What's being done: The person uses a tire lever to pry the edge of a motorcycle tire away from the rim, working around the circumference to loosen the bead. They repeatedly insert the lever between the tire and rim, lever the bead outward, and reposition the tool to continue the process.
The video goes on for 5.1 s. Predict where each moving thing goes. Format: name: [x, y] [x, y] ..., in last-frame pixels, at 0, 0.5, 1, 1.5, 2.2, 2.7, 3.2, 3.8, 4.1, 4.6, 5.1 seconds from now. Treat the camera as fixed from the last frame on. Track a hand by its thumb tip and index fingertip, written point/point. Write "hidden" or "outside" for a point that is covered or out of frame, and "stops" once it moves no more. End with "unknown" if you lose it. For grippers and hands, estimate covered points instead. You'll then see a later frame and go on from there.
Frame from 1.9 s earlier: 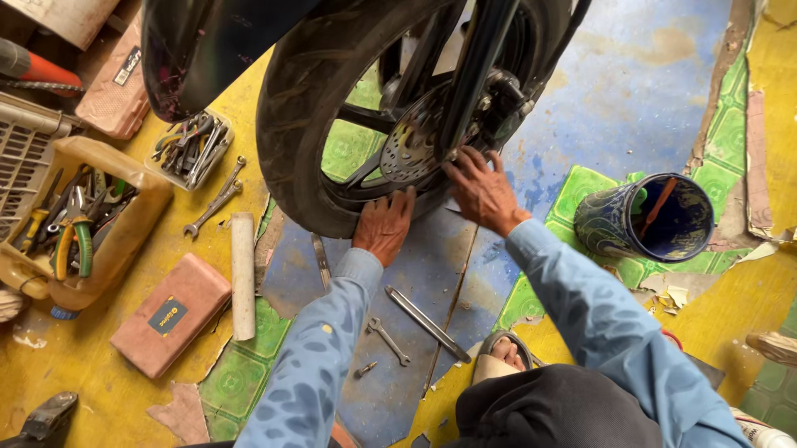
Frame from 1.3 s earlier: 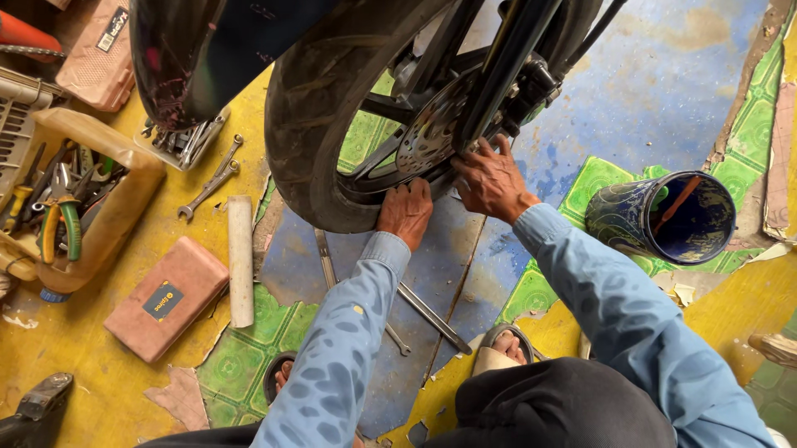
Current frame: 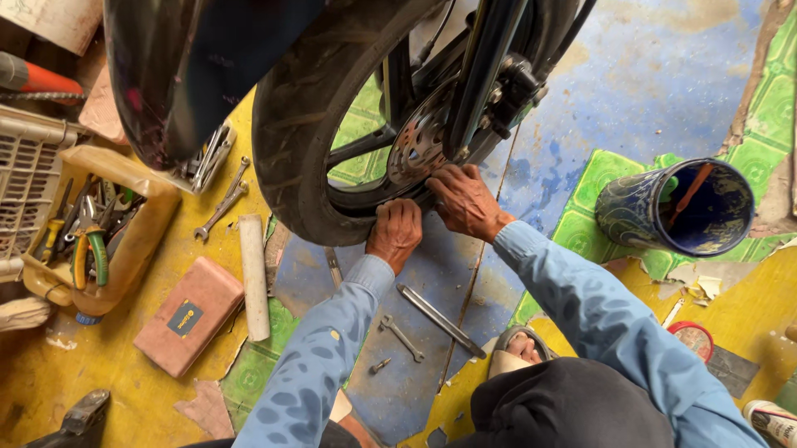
motorcycle front wheel with black tire: [405, 109] [385, 105] [381, 97] [384, 97] [383, 105] [389, 97] [396, 99] [378, 88] [382, 81] [387, 90] [395, 90]
green-handled brush: [669, 190] [669, 190] [669, 190] [669, 190] [669, 190] [669, 190] [669, 190] [668, 186] [668, 184] [655, 198] [648, 191]
left hand: [408, 215]/[404, 200] [387, 244]/[392, 211] [386, 231]/[394, 208] [395, 225]/[396, 191] [396, 206]/[392, 199] [393, 212]/[394, 198] [396, 213]/[396, 195] [390, 218]/[413, 190] [392, 233]/[411, 216] [360, 238]/[324, 202] [362, 220]/[335, 189]
right hand: [441, 208]/[429, 182] [425, 213]/[417, 190] [458, 187]/[450, 152] [446, 188]/[431, 162] [441, 202]/[437, 175] [448, 205]/[437, 178] [436, 205]/[430, 184] [660, 192]/[656, 171] [655, 184]/[663, 179] [634, 195]/[647, 198] [626, 192]/[639, 199]

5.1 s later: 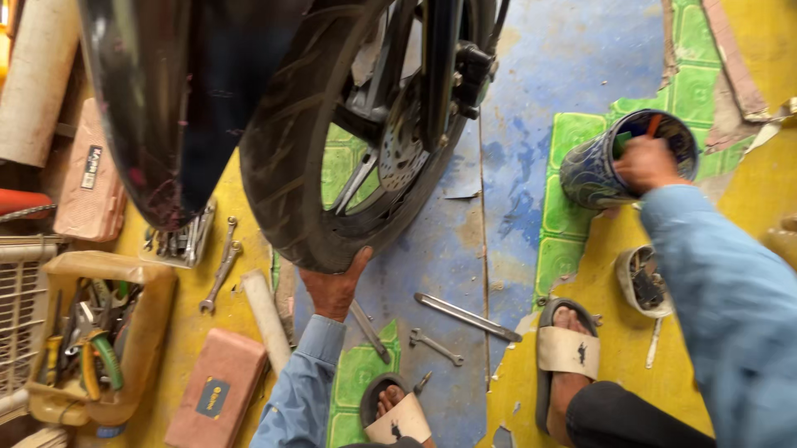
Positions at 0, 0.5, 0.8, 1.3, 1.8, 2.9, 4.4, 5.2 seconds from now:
motorcycle front wheel with black tire: [364, 124] [354, 122] [356, 114] [349, 115] [355, 120] [342, 110] [352, 122] [353, 125]
green-handled brush: [621, 144] [406, 227] [401, 246] [416, 220] [436, 202] [690, 143] [407, 218] [624, 153]
left hand: [368, 253]/[334, 232] [358, 248]/[321, 224] [357, 247]/[265, 219] [348, 233]/[259, 208] [350, 237]/[262, 209] [317, 218]/[239, 191] [346, 241]/[279, 217] [315, 196]/[217, 162]
right hand: [601, 154]/[614, 157] [410, 220]/[408, 217] [401, 240]/[396, 239] [415, 217]/[408, 219] [451, 198]/[436, 195] [634, 149]/[641, 140] [393, 225]/[395, 212] [591, 152]/[588, 141]

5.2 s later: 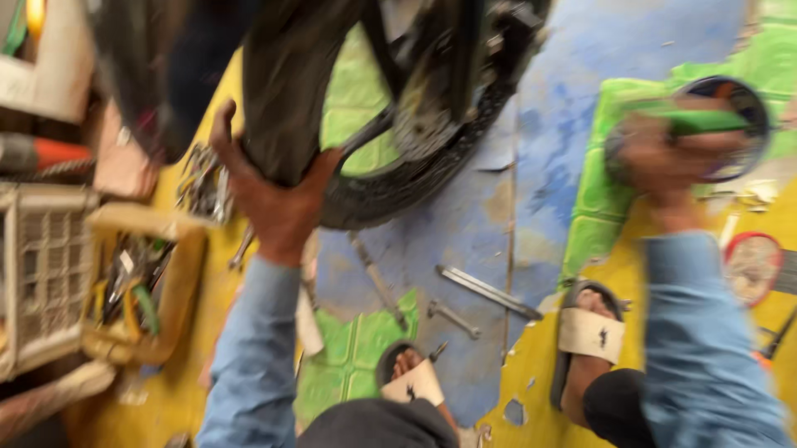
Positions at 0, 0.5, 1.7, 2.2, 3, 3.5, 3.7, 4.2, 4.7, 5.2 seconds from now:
motorcycle front wheel with black tire: [380, 81] [364, 131] [356, 181] [359, 168] [374, 93] [366, 94] [362, 93] [363, 96] [365, 89] [362, 99]
green-handled brush: [685, 122] hidden hidden hidden [677, 145] stops
flat steel tire lever: [377, 277] [377, 277] [377, 277] [377, 277] [461, 253] [475, 190] [466, 213] [468, 171] [480, 251] [474, 252]
left hand: [338, 157]/[240, 117] [347, 174]/[247, 133] [350, 194]/[252, 172] [353, 192]/[260, 163] [360, 209]/[359, 180] [392, 217]/[391, 192] [386, 224]/[383, 195] [379, 219]/[383, 192] [378, 223]/[380, 198] [381, 214]/[374, 202]
right hand: [646, 120]/[644, 108] [565, 218]/[555, 200] [462, 277]/[467, 268] [435, 279]/[448, 260] [455, 254]/[458, 248] [465, 192]/[455, 171] [452, 210]/[452, 206] [451, 174]/[441, 149] [456, 257]/[457, 234] [418, 214]/[413, 180]

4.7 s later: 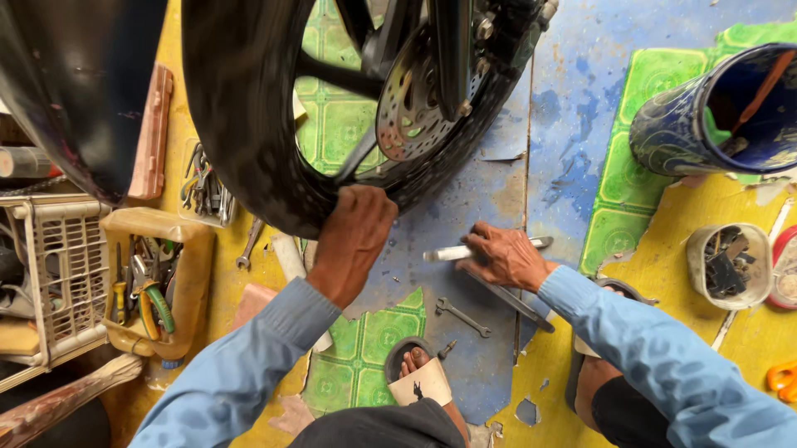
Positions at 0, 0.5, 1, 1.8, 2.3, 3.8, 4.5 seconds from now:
motorcycle front wheel with black tire: [355, 81] [356, 91] [355, 98] [364, 71] [369, 75] [360, 94] [362, 89]
flat steel tire lever: [488, 249] [481, 251] [485, 252] [464, 186] [463, 173] [407, 243] [450, 261]
left hand: [375, 225]/[377, 198] [379, 215]/[371, 203] [384, 220]/[385, 200] [359, 216]/[351, 200] [366, 215]/[360, 207] [360, 213]/[318, 186] [380, 265]/[383, 236]
right hand: [464, 254]/[464, 230] [422, 210]/[414, 176] [479, 265]/[469, 252] [439, 197]/[438, 184] [430, 190]/[433, 180] [419, 251]/[420, 237] [429, 261]/[429, 236]

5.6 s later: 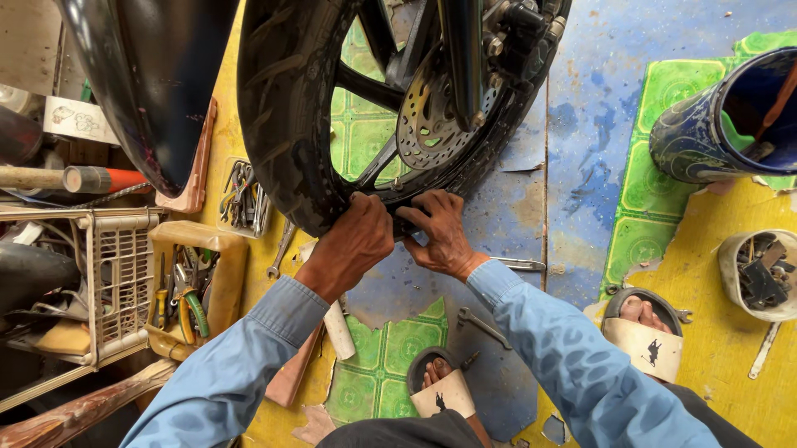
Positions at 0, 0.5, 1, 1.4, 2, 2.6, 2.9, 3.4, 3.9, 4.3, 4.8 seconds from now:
flat steel tire lever: [508, 264] [508, 264] [508, 264] [468, 269] [403, 195] [406, 183] [416, 182] [434, 177] [377, 261] [370, 236] [363, 224]
left hand: [369, 230]/[364, 219] [383, 273]/[387, 245] [373, 205]/[300, 185] [374, 208]/[301, 190] [375, 216]/[309, 189] [377, 221]/[285, 207] [346, 240]/[354, 205] [354, 228]/[354, 210] [393, 241]/[343, 213] [373, 223]/[336, 206] [381, 226]/[364, 212]
right hand: [407, 241]/[399, 211] [394, 242]/[395, 209] [462, 257]/[456, 236] [491, 275]/[486, 260] [444, 206]/[450, 198] [436, 198]/[445, 191] [437, 198]/[448, 192] [433, 201]/[446, 195] [408, 275]/[407, 261] [407, 250]/[408, 241] [416, 248]/[419, 246]

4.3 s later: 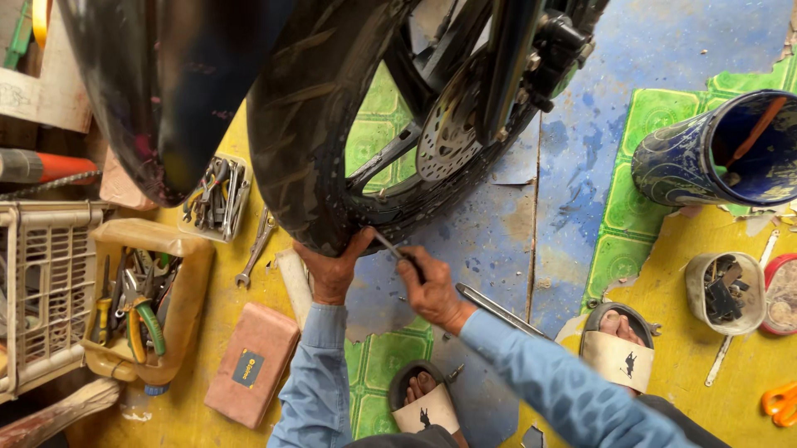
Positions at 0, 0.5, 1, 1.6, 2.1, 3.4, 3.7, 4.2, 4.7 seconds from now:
motorcycle front wheel with black tire: [398, 106] [397, 106] [397, 111] [390, 109] [391, 112] [389, 133] stops
flat steel tire lever: [413, 264] [414, 254] [477, 269] [450, 202] [440, 215] [463, 223] [466, 211] [481, 183] [453, 204]
left hand: [367, 233]/[327, 214] [375, 236]/[356, 221] [368, 231]/[337, 206] [368, 231]/[341, 211] [362, 224]/[331, 200] [365, 227]/[327, 203] [365, 226]/[337, 205] [367, 230]/[330, 199] [371, 232]/[340, 202]
right hand: [399, 262]/[400, 252] [410, 261]/[412, 258] [470, 268]/[474, 253] [443, 210]/[441, 192] [422, 224]/[422, 210] [457, 227]/[466, 213] [471, 212]/[472, 202] [473, 192]/[469, 185] [459, 205]/[467, 201]

